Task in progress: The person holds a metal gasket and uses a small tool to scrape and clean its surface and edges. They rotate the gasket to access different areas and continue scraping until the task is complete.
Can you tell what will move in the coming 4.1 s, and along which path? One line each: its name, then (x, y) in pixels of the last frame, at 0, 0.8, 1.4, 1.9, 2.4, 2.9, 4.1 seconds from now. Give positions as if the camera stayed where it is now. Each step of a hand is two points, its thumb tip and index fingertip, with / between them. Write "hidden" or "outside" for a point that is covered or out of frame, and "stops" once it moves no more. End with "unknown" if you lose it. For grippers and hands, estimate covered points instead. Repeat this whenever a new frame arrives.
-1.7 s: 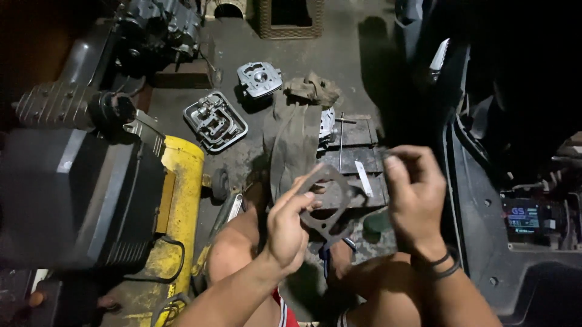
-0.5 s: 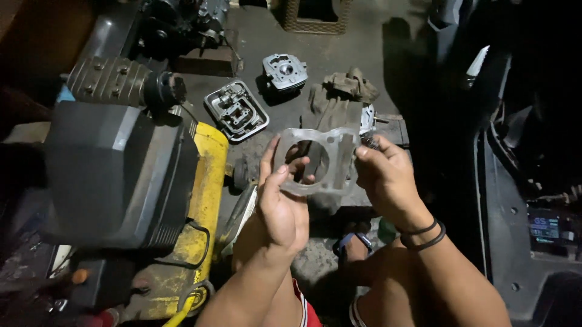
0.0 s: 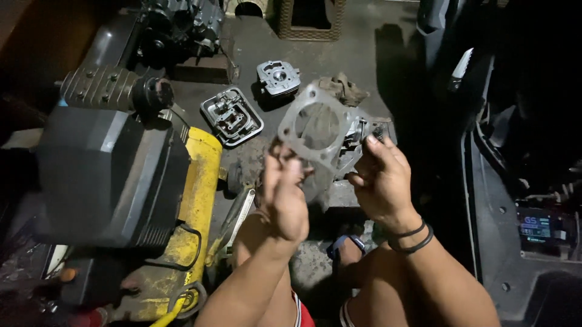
gray metal cylinder gasket: (324, 133) (331, 158) (331, 156) (334, 152) (342, 157) (347, 166) (343, 166)
small wire brush tool: (378, 133) (393, 171) (388, 185) (382, 202) (391, 197) (373, 193) (369, 192)
left hand: (300, 155)/(289, 130) (329, 181)/(336, 135) (350, 185)/(348, 150) (338, 177)/(343, 160) (341, 180)/(350, 166) (342, 184)/(353, 176) (340, 184)/(347, 180)
right hand: (367, 139)/(379, 152) (382, 181)/(376, 177) (379, 196)/(374, 197) (369, 217)/(370, 189) (388, 206)/(393, 186) (381, 199)/(385, 191) (372, 199)/(372, 188)

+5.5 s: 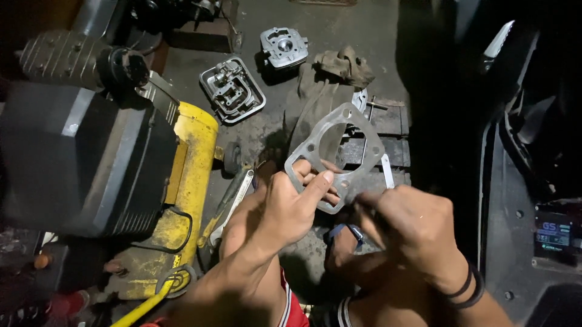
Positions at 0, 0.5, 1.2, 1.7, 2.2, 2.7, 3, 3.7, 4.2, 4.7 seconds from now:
small wire brush tool: (355, 202) (363, 185) (354, 203) (355, 200) (361, 188) (354, 202) (358, 197) (361, 194) (357, 203) (364, 195)
left hand: (328, 179)/(337, 175) (334, 179)/(341, 179) (333, 179)/(338, 184) (343, 178)/(341, 190) (335, 179)/(341, 181) (334, 178)/(340, 177) (333, 176)/(341, 176) (331, 181)/(342, 174) (336, 178)/(342, 178) (337, 177)/(341, 178)
right hand: (363, 209)/(363, 196) (376, 192)/(370, 180) (359, 201)/(362, 203) (359, 205)/(367, 208) (366, 194)/(369, 191) (359, 206)/(363, 204) (362, 202)/(363, 194) (372, 199)/(372, 188) (365, 205)/(366, 206) (366, 197)/(370, 197)

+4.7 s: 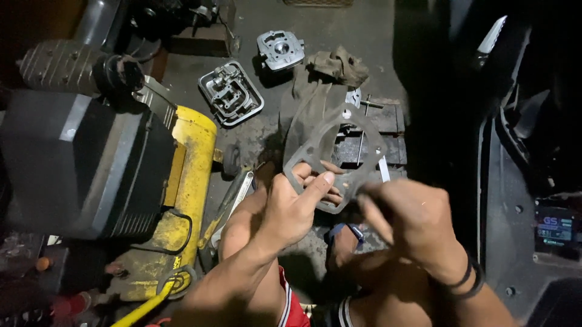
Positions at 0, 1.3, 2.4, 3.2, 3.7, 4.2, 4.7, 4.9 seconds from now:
gray metal cylinder gasket: (335, 159) (345, 168) (336, 141) (386, 128) (328, 129) (308, 138) (316, 143) (314, 142)
small wire brush tool: (358, 193) (380, 183) (371, 184) (430, 162) (388, 178) (342, 173) (334, 186) (337, 187)
left hand: (332, 176)/(337, 176) (329, 172)/(344, 184) (340, 172)/(344, 156) (389, 181)/(387, 172) (331, 172)/(334, 162) (314, 180)/(327, 177) (317, 183)/(330, 179) (319, 184)/(330, 181)
right hand: (361, 195)/(365, 195) (392, 184)/(386, 174) (378, 187)/(374, 178) (419, 172)/(417, 170) (387, 185)/(392, 166) (345, 177)/(345, 164) (343, 190)/(340, 186) (344, 189)/(344, 184)

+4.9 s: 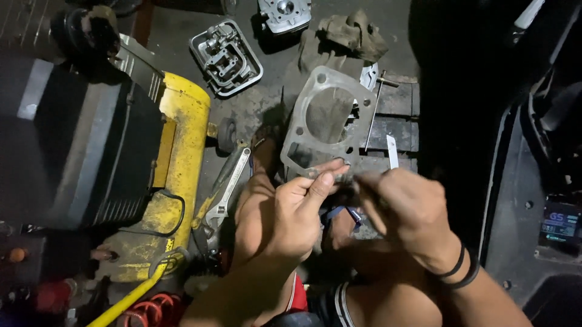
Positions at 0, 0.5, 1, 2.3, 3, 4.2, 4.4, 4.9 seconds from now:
gray metal cylinder gasket: (326, 125) (329, 126) (327, 126) (340, 129) (336, 129) (339, 132) stops
small wire brush tool: (352, 182) (354, 180) (365, 178) (358, 186) (362, 185) (367, 185) (369, 183) (364, 186)
left hand: (330, 175)/(341, 171) (329, 176)/(342, 173) (329, 175)/(341, 169) (339, 179)/(352, 174) (333, 186)/(345, 173) (338, 190)/(351, 182) stops
right hand: (360, 185)/(360, 179) (363, 187)/(360, 184) (369, 182)/(369, 173) (362, 192)/(366, 188) (372, 192)/(372, 183) (378, 197)/(378, 182) (379, 191)/(382, 178) (374, 196)/(377, 181)

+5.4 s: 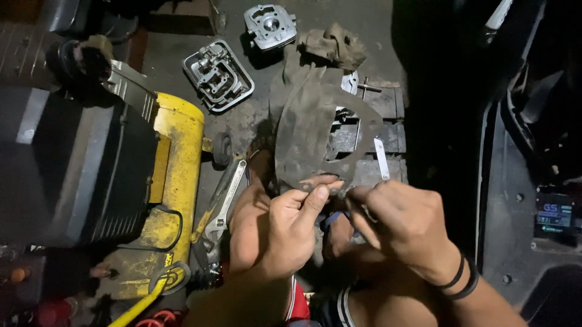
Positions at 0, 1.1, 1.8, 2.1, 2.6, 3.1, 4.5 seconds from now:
small wire brush tool: (344, 195) (343, 198) (348, 195) (353, 186) (351, 192) (345, 197) (349, 191)
right hand: (355, 206)/(354, 193) (353, 207)/(354, 199) (366, 206)/(359, 188) (364, 192)/(365, 179) (359, 202)/(360, 191) (358, 210)/(355, 196) (356, 201)/(359, 188)

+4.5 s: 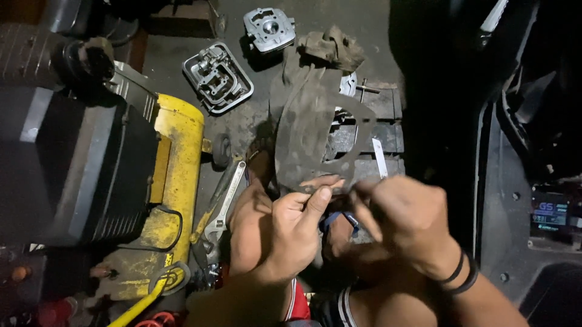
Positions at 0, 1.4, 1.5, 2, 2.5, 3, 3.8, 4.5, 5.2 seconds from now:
gray metal cylinder gasket: (325, 143) (321, 135) (321, 135) (323, 161) (284, 151) (292, 159) (299, 160) stops
small wire brush tool: (349, 190) (377, 181) (382, 182) (368, 176) (343, 192) (323, 187) (319, 213) (314, 210) (323, 204)
left hand: (326, 193)/(339, 185) (320, 189)/(333, 174) (321, 189)/(333, 172) (322, 179)/(325, 151) (229, 162)/(291, 134) (256, 178)/(303, 149) (261, 184)/(298, 152) (268, 186)/(307, 146) (264, 192)/(312, 145)
right hand: (356, 200)/(359, 186) (378, 188)/(383, 174) (378, 191)/(382, 173) (355, 186)/(358, 189) (345, 195)/(341, 182) (331, 192)/(332, 191) (331, 220)/(325, 207) (325, 216)/(324, 207) (329, 219)/(328, 205)

